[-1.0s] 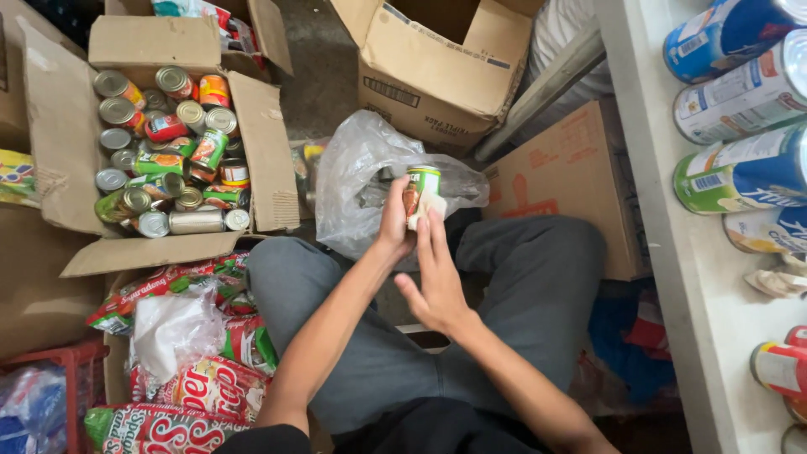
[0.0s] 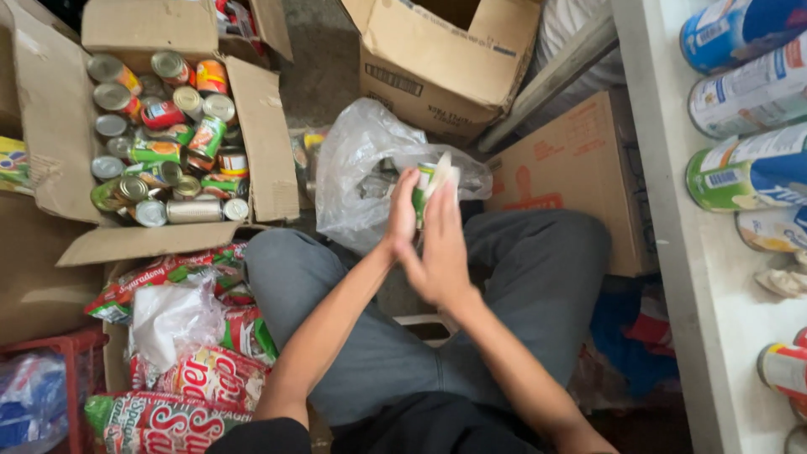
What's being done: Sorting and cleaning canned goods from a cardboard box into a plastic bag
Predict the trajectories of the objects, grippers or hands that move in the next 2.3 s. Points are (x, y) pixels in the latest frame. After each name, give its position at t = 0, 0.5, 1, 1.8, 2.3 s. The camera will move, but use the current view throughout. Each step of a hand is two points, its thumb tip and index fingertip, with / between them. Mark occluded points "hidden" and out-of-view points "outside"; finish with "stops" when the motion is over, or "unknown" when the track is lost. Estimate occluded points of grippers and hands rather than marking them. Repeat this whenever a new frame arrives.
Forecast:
white wiping cloth: (443, 173) (454, 160) (449, 170) (439, 182) (451, 184)
left hand: (419, 166)/(430, 172) (412, 167)/(431, 180) (404, 161)/(429, 177) (413, 169)/(429, 182) (414, 181)/(426, 181)
right hand: (392, 246)/(432, 192) (405, 235)/(445, 183) (416, 232)/(445, 188) (416, 243)/(437, 198) (431, 241)/(444, 204)

